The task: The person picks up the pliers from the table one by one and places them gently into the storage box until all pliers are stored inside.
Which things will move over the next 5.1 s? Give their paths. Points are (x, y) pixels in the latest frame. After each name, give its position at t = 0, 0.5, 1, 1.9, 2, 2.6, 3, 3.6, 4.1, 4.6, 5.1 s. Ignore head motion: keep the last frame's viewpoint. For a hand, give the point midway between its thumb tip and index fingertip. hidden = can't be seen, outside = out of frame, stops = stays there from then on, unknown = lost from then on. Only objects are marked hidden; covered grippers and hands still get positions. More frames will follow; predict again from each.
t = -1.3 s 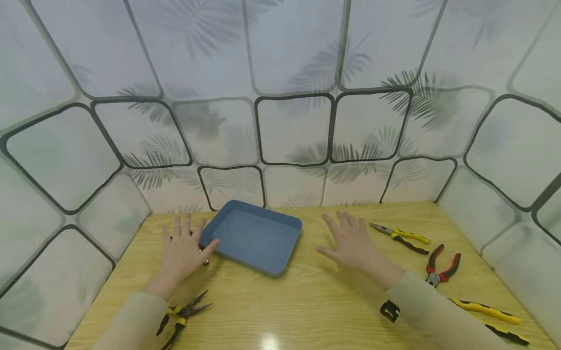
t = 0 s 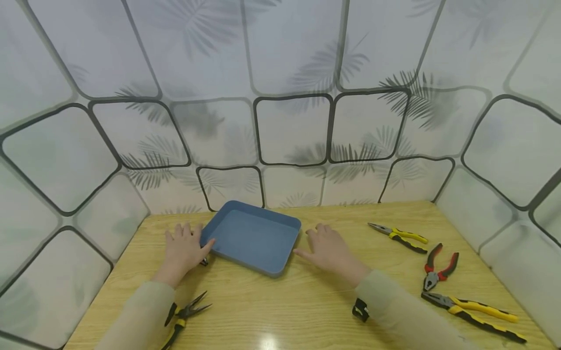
blue rectangular storage tray: (252, 237) (253, 239) (255, 240) (261, 241) (262, 242) (268, 242) (275, 244) (281, 246) (288, 249) (292, 251) (296, 254)
left hand: (208, 232) (210, 237) (212, 241) (218, 243) (218, 244) (223, 246) (228, 248) (233, 251) (239, 256) (242, 261) (245, 268)
right hand: (302, 243) (295, 242) (298, 242) (306, 240) (306, 240) (314, 240) (320, 242) (328, 243) (334, 243) (337, 242) (340, 241)

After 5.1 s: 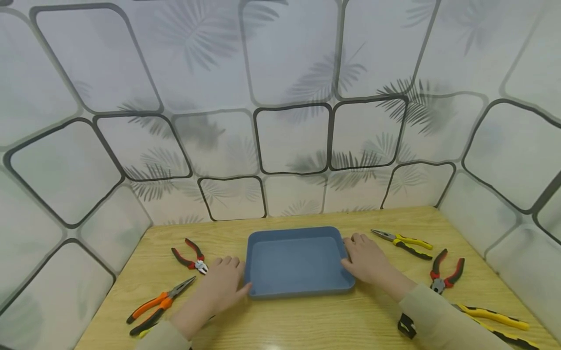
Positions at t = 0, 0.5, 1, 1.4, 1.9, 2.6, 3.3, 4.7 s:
left hand: (248, 277) (249, 283) (249, 281) (247, 281) (242, 275) (231, 267) (218, 257) (201, 252)

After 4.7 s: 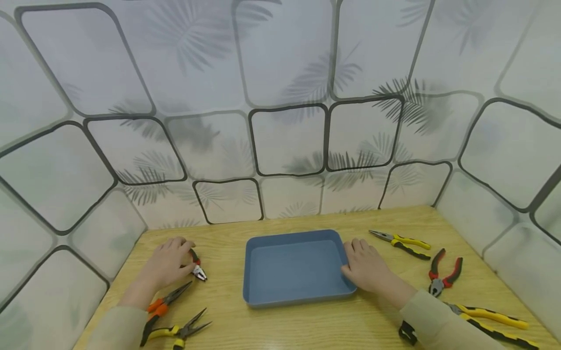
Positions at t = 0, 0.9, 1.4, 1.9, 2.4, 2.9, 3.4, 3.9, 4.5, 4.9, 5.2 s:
red and black pliers: (192, 264) (192, 264) (192, 265) (193, 265) (193, 265) (193, 265) (194, 265) (195, 264) (196, 263) (199, 259) (201, 256)
left hand: (197, 256) (189, 257) (189, 256) (193, 260) (192, 265) (194, 266) (192, 267) (194, 269) (194, 266) (198, 261) (201, 256)

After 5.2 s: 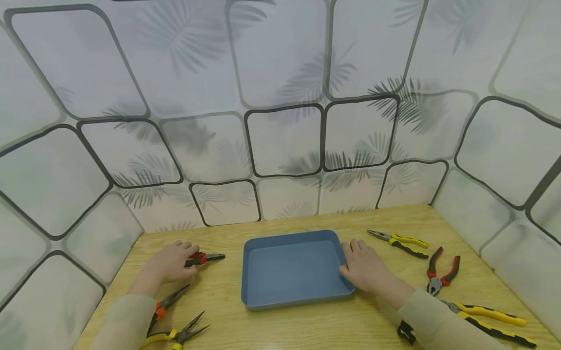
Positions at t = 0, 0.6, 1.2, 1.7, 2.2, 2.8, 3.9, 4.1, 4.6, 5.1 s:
red and black pliers: (197, 259) (197, 256) (203, 253) (208, 251) (215, 251) (225, 252) (245, 251) (249, 252) (259, 251) (266, 252)
left hand: (199, 259) (199, 255) (205, 251) (209, 251) (217, 251) (225, 253) (244, 253) (248, 253) (257, 252) (265, 252)

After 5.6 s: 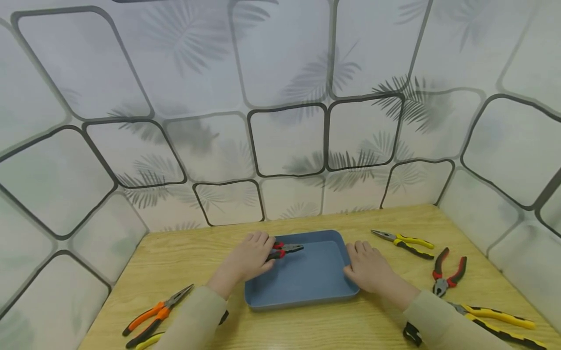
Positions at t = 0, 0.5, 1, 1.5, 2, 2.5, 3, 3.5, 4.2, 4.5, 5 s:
left hand: (275, 251) (281, 254) (282, 254) (285, 252) (286, 250) (284, 251) (278, 254) (274, 255) (263, 260) (259, 261) (247, 261)

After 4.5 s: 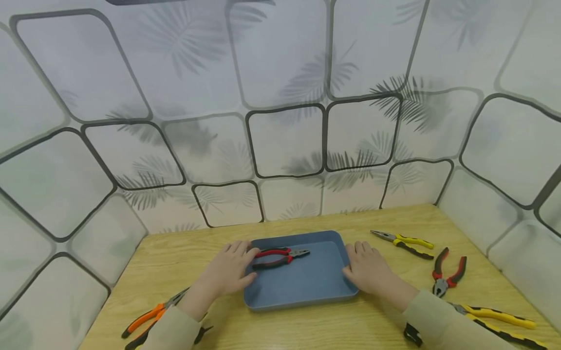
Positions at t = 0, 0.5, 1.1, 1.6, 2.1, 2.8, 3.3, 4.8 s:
left hand: (258, 262) (246, 262) (232, 268) (222, 271) (208, 272) (195, 280) (187, 289) (170, 305)

